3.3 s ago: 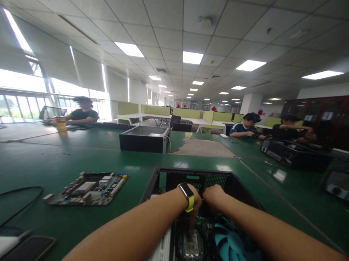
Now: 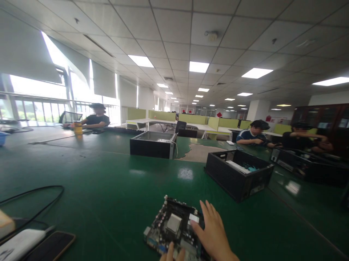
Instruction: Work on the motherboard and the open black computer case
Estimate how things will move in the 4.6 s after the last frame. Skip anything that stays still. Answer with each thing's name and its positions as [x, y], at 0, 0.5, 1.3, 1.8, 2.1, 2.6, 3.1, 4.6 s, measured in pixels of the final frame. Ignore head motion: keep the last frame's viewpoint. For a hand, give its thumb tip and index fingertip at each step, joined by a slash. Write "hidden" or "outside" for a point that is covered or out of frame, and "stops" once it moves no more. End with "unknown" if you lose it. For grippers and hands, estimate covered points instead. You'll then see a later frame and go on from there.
motherboard: [179, 231] [197, 246] [194, 252] [195, 254] stops
right hand: [195, 221]/[201, 202] [195, 241]/[192, 226] [197, 234]/[192, 229] [201, 234]/[196, 231] [202, 233]/[197, 232] [202, 232]/[197, 232] [202, 232]/[196, 231] [201, 230]/[195, 227]

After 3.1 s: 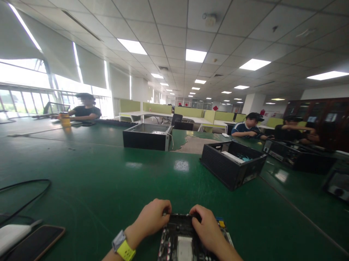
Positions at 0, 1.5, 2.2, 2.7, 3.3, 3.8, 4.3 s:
motherboard: [190, 241] [190, 242] [189, 243] [189, 244] [189, 243] [190, 243] [184, 235]
right hand: [196, 220]/[190, 218] [196, 217]/[190, 215] [197, 204]/[191, 209] [197, 209]/[192, 212] [198, 204]/[192, 210] [199, 203]/[192, 210] [206, 193]/[198, 196]

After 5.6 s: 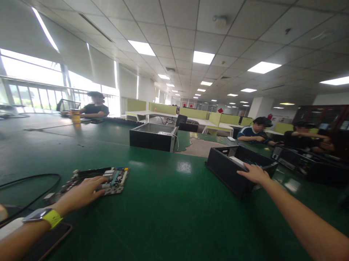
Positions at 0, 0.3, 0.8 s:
open black computer case: [241, 170] [242, 171] [249, 217]
left hand: [104, 187]/[108, 180] [135, 189]/[140, 183] [236, 200]/[237, 202]
right hand: [238, 170]/[244, 164] [238, 172]/[243, 166] [236, 229]/[228, 213]

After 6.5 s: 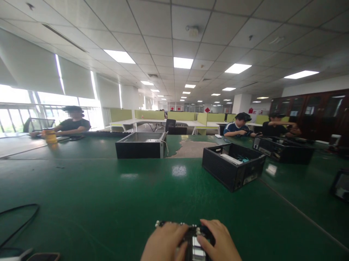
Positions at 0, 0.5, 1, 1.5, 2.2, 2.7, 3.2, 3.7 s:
motherboard: [188, 246] [179, 246] [181, 257] stops
right hand: [201, 238]/[200, 223] [196, 239]/[191, 225] [198, 234]/[191, 234] stops

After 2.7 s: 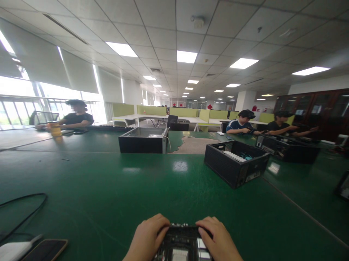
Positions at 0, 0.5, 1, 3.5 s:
motherboard: [183, 249] [183, 248] [183, 248] [90, 190]
left hand: [166, 227]/[171, 230] [165, 229]/[171, 230] [166, 229]/[171, 230] [102, 198]/[104, 191]
right hand: [200, 229]/[195, 227] [200, 228]/[195, 228] [200, 228]/[195, 226] [235, 165]/[238, 159]

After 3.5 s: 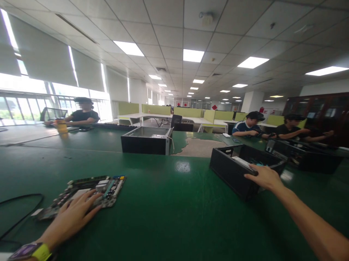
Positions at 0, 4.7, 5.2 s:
motherboard: [87, 195] hidden [157, 211]
right hand: [247, 175]/[250, 167] [225, 186]/[226, 170] [192, 198]/[196, 183]

